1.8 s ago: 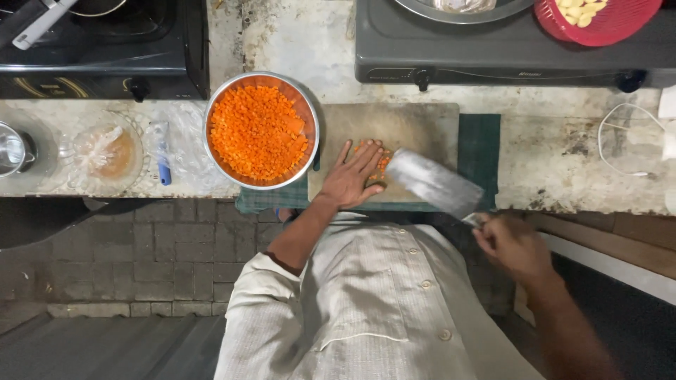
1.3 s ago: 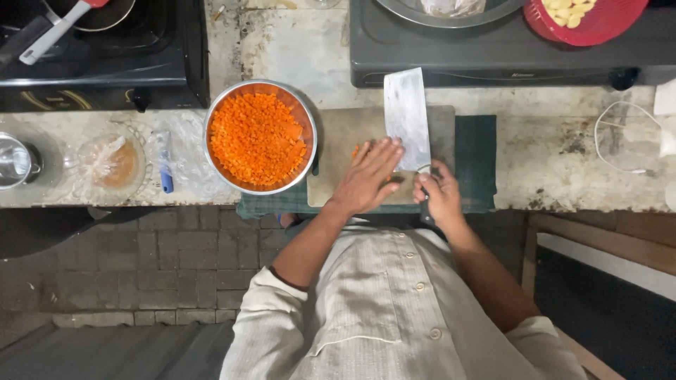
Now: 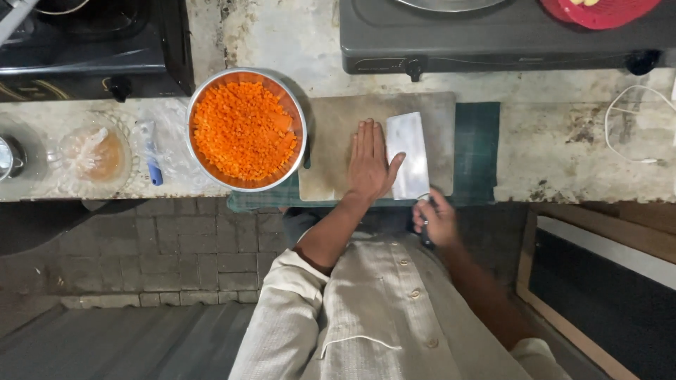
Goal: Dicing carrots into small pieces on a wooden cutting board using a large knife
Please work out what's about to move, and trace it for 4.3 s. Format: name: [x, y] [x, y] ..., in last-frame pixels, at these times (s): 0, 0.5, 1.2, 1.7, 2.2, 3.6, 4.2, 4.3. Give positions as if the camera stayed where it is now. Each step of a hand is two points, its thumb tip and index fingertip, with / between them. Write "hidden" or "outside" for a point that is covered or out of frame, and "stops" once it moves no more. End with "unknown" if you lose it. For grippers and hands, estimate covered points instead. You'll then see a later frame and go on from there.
large steel cleaver: [408, 156] [379, 155] [308, 173] [443, 161] [442, 149] [432, 155] [415, 157] [413, 160]
left hand: [404, 156]/[378, 126] [382, 142]/[367, 121] [212, 104]/[218, 94] [353, 141]/[355, 133] [348, 154]/[349, 147] [291, 128]/[285, 106] [278, 131]/[270, 99] [281, 126]/[281, 97]
right hand: [420, 202]/[418, 191] [378, 201]/[377, 198] [351, 215]/[353, 214] [451, 211]/[453, 211] [445, 199]/[449, 199] [437, 207]/[439, 206] [424, 208]/[428, 206] [423, 210]/[424, 208]

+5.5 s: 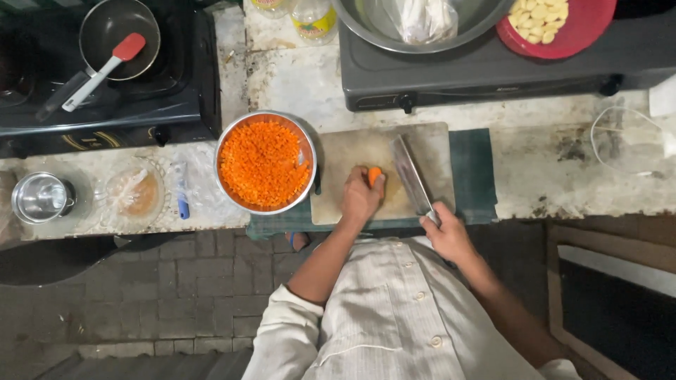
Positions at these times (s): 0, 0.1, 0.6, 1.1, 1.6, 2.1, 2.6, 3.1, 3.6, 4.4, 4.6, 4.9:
large steel cleaver: [412, 175] [404, 177] [395, 179] [398, 183] [393, 179] [381, 161] [391, 172] [389, 173] [377, 157] [392, 180] [390, 176] [382, 171]
left hand: [380, 176]/[367, 173] [384, 179]/[370, 179] [380, 200]/[385, 193] [386, 193]/[389, 185] [386, 191]/[389, 183] [383, 191]/[388, 184] [385, 191]/[387, 184] [385, 187]/[388, 182] [379, 198]/[386, 191] [380, 189]/[386, 186] stops
right hand: [422, 219]/[428, 219] [418, 220]/[423, 218] [412, 220]/[417, 217] [420, 227]/[425, 225] [415, 221]/[423, 219] [400, 193]/[406, 189] [416, 208]/[420, 209] [413, 207]/[420, 207] [398, 189]/[406, 180] [416, 219]/[424, 213] [418, 214]/[422, 213] [405, 207]/[413, 209]

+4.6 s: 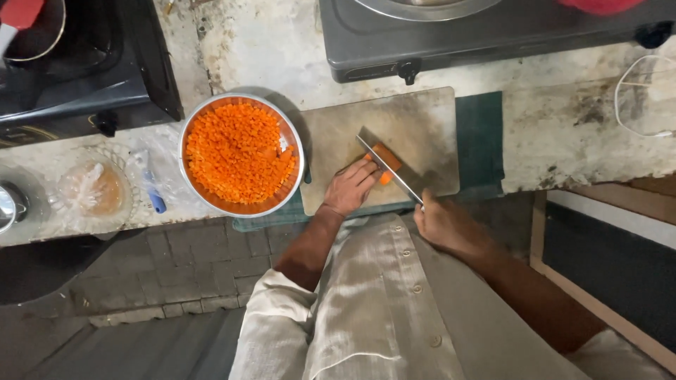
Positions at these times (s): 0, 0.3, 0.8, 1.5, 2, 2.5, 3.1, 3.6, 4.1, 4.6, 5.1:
large steel cleaver: [388, 166] [377, 157] [370, 143] [385, 169] [373, 155] [367, 141] [384, 164] [377, 164] [367, 151] [374, 145] [428, 153]
right hand: [420, 211]/[424, 207] [404, 198]/[414, 198] [395, 181]/[405, 173] [417, 213]/[422, 208] [403, 200]/[407, 195] [393, 181]/[400, 172] [414, 210]/[418, 207] [408, 211]/[411, 208] [395, 190]/[398, 188] [400, 189]/[402, 183] [443, 209]/[452, 204]

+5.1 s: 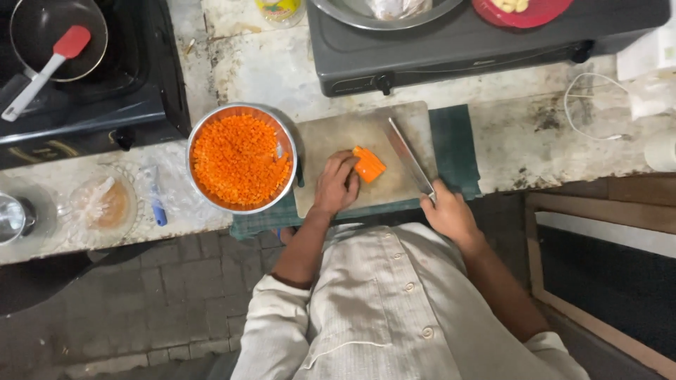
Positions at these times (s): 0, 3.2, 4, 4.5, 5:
large steel cleaver: [407, 154] [390, 141] [398, 140] [407, 151] [374, 176]
carrot chunk: [368, 165] [365, 165] [373, 168] [370, 170] [338, 185]
left hand: [357, 172]/[358, 159] [360, 177]/[360, 167] [369, 167]/[374, 159] [366, 166]/[373, 157] [335, 185]/[340, 174]
right hand: [423, 199]/[432, 196] [463, 277]/[483, 317] [430, 186]/[432, 167] [435, 204]/[435, 190] [403, 218]/[405, 210]

